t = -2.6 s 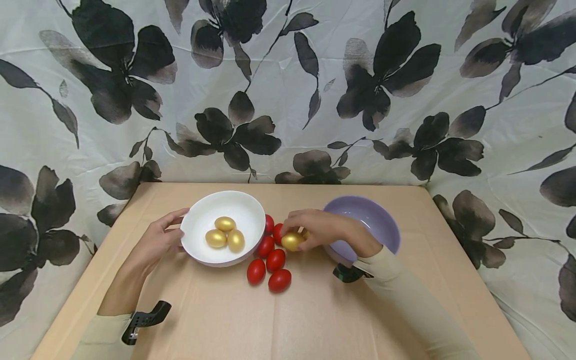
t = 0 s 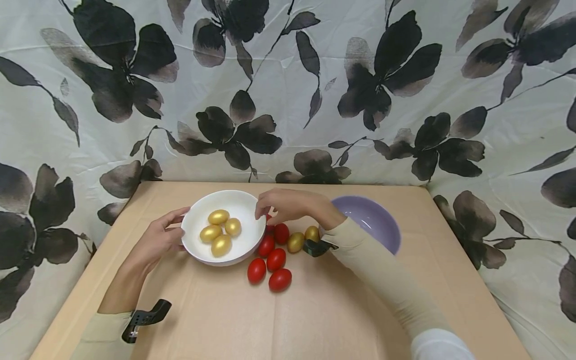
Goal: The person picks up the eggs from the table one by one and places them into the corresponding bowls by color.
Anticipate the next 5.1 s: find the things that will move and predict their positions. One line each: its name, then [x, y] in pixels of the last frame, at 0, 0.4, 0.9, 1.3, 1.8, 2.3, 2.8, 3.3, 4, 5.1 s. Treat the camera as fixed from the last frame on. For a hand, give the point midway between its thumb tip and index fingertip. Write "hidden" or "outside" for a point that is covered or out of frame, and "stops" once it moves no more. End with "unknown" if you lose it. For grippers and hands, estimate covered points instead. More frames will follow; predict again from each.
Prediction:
gold egg: [295, 242] [295, 242] [295, 242] [295, 242] [295, 244] [295, 247] [295, 246] [292, 241] [283, 225] [260, 219]
right hand: [261, 225] [276, 229] [286, 236] [291, 242] [294, 243] [292, 249] [292, 250] [289, 243] [280, 228] [256, 223]

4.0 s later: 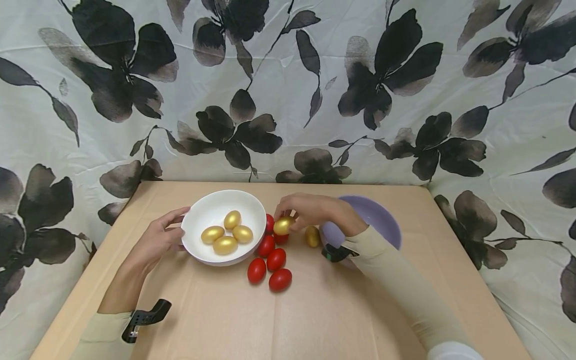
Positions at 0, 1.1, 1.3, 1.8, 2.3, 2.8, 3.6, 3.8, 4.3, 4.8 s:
gold egg: [284, 225] [260, 219] [258, 220] [253, 223] [242, 236] stops
right hand: [281, 228] [257, 223] [255, 224] [250, 226] [256, 224] [275, 224] [295, 232] [298, 235] [304, 239] [305, 239]

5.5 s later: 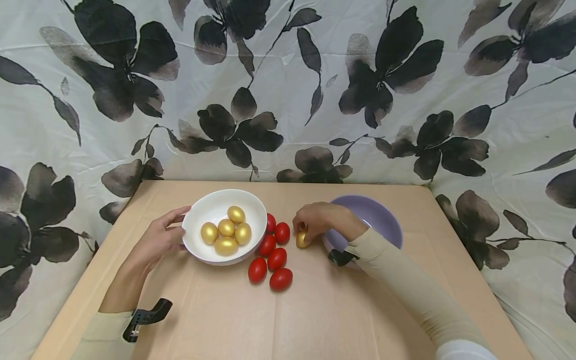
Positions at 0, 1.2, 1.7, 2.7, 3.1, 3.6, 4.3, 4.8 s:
gold egg: [302, 238] [297, 230] [289, 222] [266, 215] [260, 219] [258, 220] [245, 242] [245, 242]
right hand: [300, 240] [294, 233] [286, 224] [262, 219] [256, 223] [254, 224] [264, 218] [287, 205]

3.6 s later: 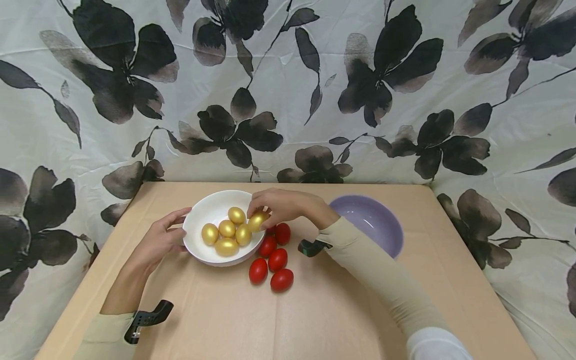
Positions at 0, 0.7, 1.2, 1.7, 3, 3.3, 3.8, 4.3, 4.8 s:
gold egg: [257, 221] [244, 244] stops
left hand: [184, 221] [184, 221] [185, 218] [186, 209] [253, 246] [269, 261] [282, 272] [287, 277] [292, 287]
right hand: [253, 225] [264, 219] [286, 206] [317, 196] [388, 205] [391, 213] stops

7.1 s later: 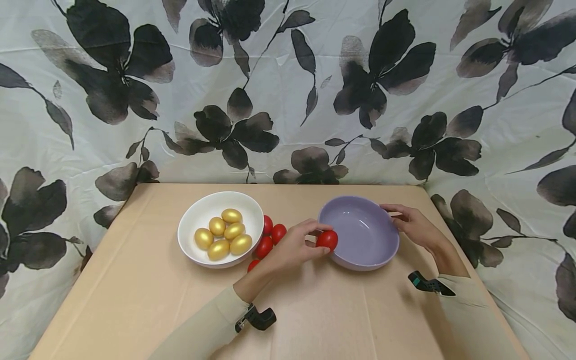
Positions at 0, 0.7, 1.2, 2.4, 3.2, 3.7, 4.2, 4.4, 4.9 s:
red egg: [327, 241] [337, 237] [344, 242] [343, 239] [359, 233] stops
left hand: [330, 241] [342, 237] [349, 244] [350, 242] [320, 215] [302, 225] [290, 245] [286, 254] [270, 269]

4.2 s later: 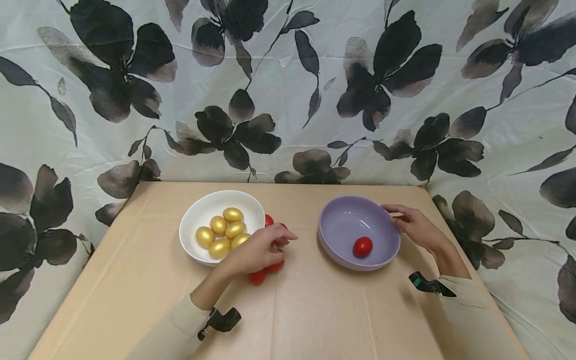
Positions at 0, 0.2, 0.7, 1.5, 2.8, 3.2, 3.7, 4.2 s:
red egg: [257, 277] [257, 277] [257, 277] [257, 274] hidden [267, 272] [274, 263] [289, 243]
left hand: [289, 249] [285, 258] [268, 273] [267, 278] [272, 270] [277, 272] [281, 264] [294, 245]

